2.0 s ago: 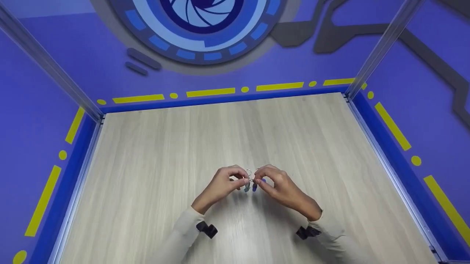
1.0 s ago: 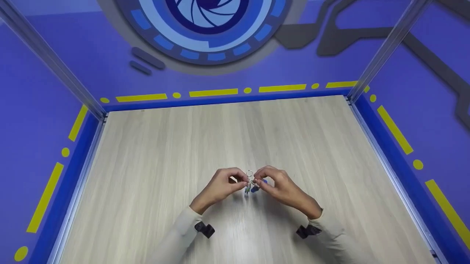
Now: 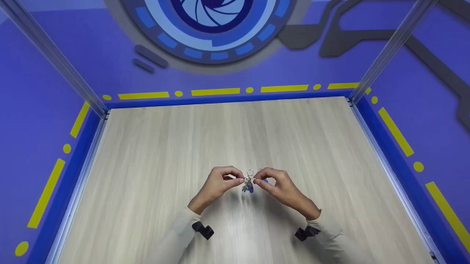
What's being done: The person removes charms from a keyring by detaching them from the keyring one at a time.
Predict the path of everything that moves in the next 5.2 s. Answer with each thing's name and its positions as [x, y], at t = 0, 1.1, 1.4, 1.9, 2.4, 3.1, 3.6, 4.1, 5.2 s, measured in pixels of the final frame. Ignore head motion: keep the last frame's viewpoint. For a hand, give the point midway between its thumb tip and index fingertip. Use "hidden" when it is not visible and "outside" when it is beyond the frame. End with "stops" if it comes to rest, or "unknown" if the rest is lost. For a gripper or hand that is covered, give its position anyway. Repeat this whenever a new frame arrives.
blue elephant charm: [250, 188] [241, 198] [241, 195] [239, 192] [238, 186] stops
green and light blue figure charm: [245, 188] [238, 186] [235, 183] [232, 184] [232, 184] [240, 185] [243, 185] [247, 186] [249, 184]
metal keyring: [248, 180] [239, 177] [237, 178] [232, 179] [233, 178] [239, 177] [242, 177] stops
left hand: [247, 181] [239, 179] [236, 181] [233, 181] [234, 180] [240, 180] [243, 181] [247, 183] [243, 181]
right hand: [257, 184] [248, 195] [245, 190] [243, 181] [242, 173] [245, 170] [251, 177] [248, 183] [253, 178]

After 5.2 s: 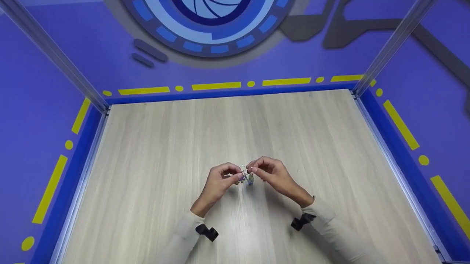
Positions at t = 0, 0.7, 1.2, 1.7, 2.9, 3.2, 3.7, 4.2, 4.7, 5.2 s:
left hand: [245, 176] [246, 178] [245, 174] [244, 174] [247, 167] [247, 166] [248, 166] [246, 165] [248, 167] [249, 167]

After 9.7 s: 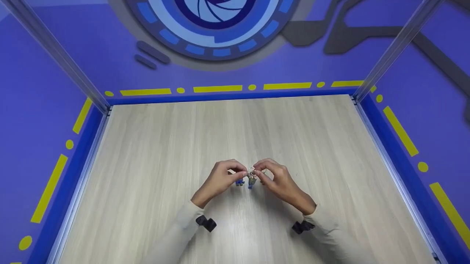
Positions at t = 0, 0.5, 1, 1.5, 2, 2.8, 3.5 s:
green and light blue figure charm: [252, 180] [251, 180] [251, 180] [267, 190] [273, 189] [271, 184] [271, 181]
metal keyring: [248, 174] [248, 173] [247, 175] [242, 176] [233, 185] [229, 187] [225, 188]
left hand: [251, 175] [250, 174] [249, 175] [242, 180] [234, 186] [231, 187] [226, 189]
right hand: [258, 175] [258, 176] [258, 180] [274, 187] [281, 179] [277, 170] [276, 166]

